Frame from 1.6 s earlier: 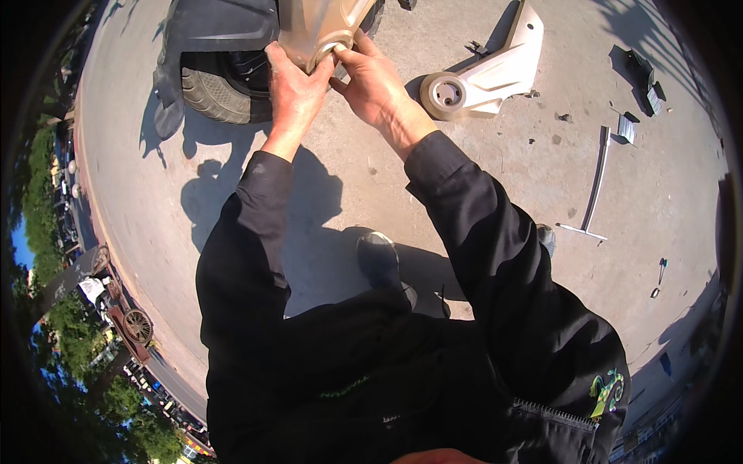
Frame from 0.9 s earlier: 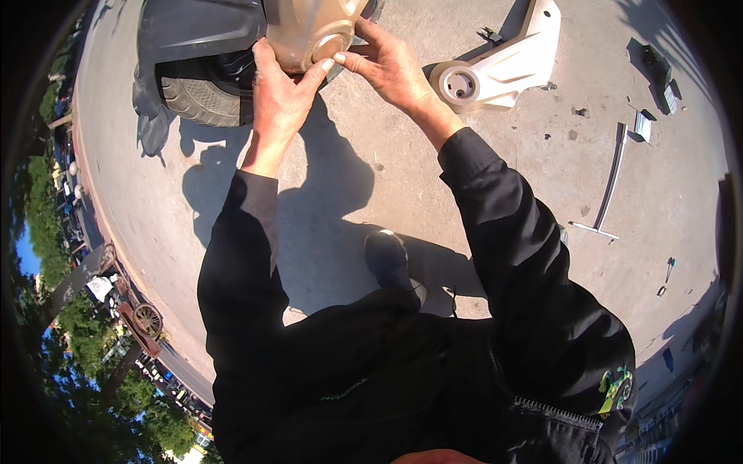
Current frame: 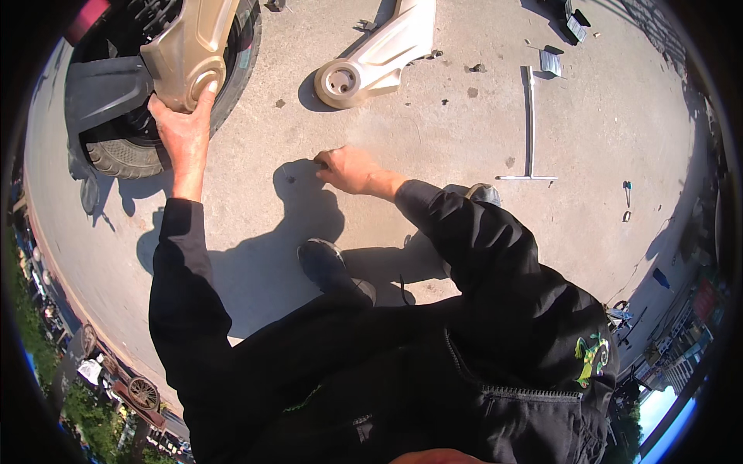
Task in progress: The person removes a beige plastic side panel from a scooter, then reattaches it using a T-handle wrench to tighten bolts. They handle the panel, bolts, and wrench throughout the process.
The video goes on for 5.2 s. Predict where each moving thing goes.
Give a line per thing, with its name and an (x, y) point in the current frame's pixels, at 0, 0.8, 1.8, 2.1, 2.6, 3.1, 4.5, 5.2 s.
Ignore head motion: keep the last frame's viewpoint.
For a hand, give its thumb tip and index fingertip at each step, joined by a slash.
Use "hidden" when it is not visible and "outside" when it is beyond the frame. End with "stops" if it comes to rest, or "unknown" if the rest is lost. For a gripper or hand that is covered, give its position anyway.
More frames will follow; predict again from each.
beige plastic side panel: (389, 49) (408, 39) (320, 120) (322, 127) (321, 132) (326, 133) outside (102, 398)
metal T-handle wrench: (529, 128) (529, 128) (529, 128) (529, 128) (526, 132) (521, 134) (629, 389) hidden
small dark metal fastener: (478, 68) (478, 68) (439, 52) (458, 52) hidden hidden hidden hidden
left hand: (217, 82)/(168, 86) (397, 75)/(371, 28) (321, 184)/(284, 139) (322, 180)/(287, 146) (320, 163)/(285, 156) (320, 164)/(290, 161) outside (142, 429)/(148, 429)
right hand: (323, 176)/(324, 163) (518, 161)/(519, 152) (438, 58)/(437, 52) (453, 59)/(451, 55) (520, 161)/(531, 161) (520, 155)/(525, 162) (615, 416)/(620, 422) (26, 226)/(40, 214)

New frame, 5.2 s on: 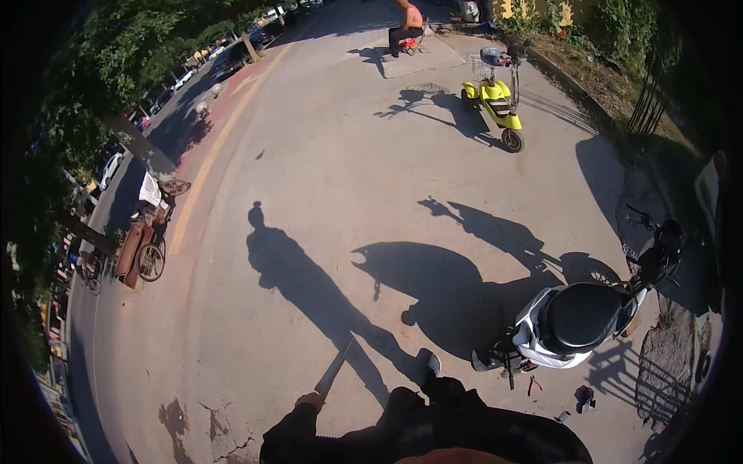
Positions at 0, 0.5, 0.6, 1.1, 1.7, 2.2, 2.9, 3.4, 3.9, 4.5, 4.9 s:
beige plastic side panel: (332, 371) (331, 352) (331, 322) (389, 187) (437, 153) (535, 196) (511, 257) (485, 294) (477, 310) (480, 305) (480, 305)
metal T-handle wrench: hidden hidden hidden hidden (433, 305) (418, 245) (447, 225) (466, 262) (452, 292) stops
left hand: (325, 403)/(316, 402) (319, 369)/(316, 369) (321, 341)/(317, 341) (371, 205)/(363, 203) (424, 137)/(426, 135) (539, 165)/(539, 171) (535, 248)/(533, 251) (510, 280)/(505, 285) (500, 297)/(496, 301) (494, 319)/(493, 324) (501, 327)/(496, 334)
right hand: (486, 365)/(488, 368) (444, 272)/(447, 277) (447, 267)/(451, 272) (455, 274)/(457, 281) (420, 284)/(410, 294) (417, 225)/(407, 228) (458, 213)/(453, 208) (476, 253)/(474, 248) (457, 278)/(453, 278) (446, 287)/(445, 288) (475, 286)/(475, 288)

